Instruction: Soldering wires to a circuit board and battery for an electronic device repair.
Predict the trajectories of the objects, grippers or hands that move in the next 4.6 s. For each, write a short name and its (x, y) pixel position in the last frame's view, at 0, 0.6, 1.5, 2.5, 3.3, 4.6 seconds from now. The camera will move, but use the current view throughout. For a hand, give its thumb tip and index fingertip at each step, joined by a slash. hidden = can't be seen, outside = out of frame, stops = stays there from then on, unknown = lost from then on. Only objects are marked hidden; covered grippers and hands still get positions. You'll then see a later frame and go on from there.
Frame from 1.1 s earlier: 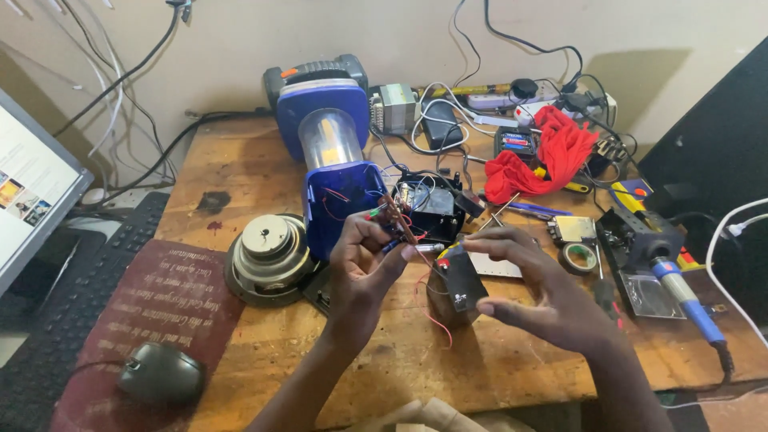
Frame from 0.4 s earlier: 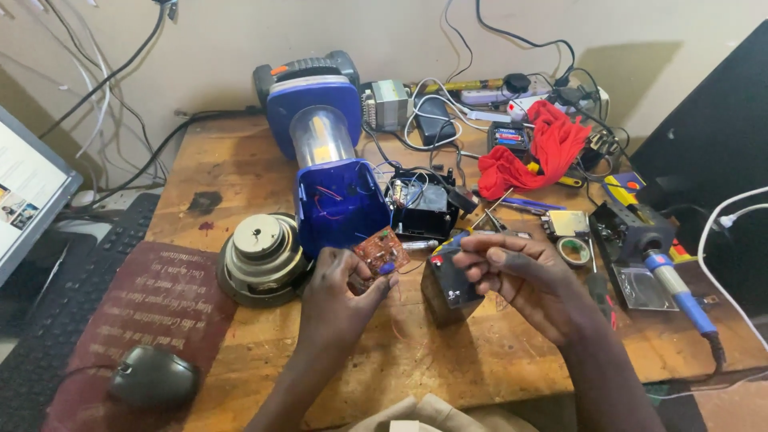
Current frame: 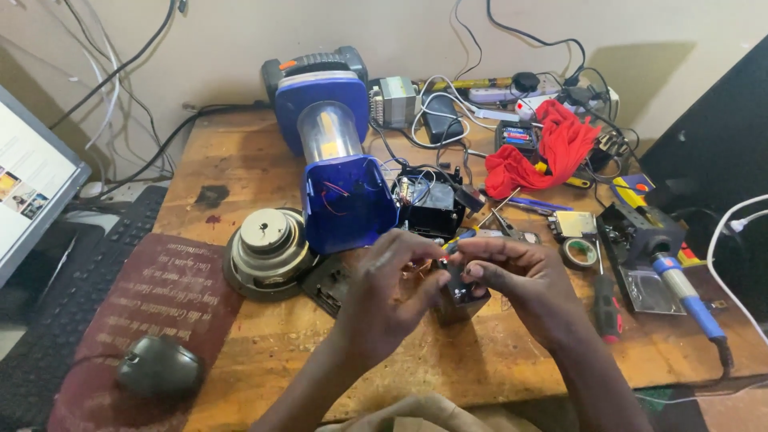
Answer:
blue-handled soldering iron: (682, 289) (682, 289) (704, 290) (739, 289) hidden (587, 349)
left hand: (447, 275)/(443, 260) (456, 260)/(453, 258) (433, 266)/(429, 260) (433, 266)/(439, 264) (428, 287)/(427, 288) (445, 301)/(441, 300)
right hand: (469, 271)/(460, 247) (459, 266)/(458, 257) (691, 275)/(671, 270) (742, 293)/(741, 282) unknown

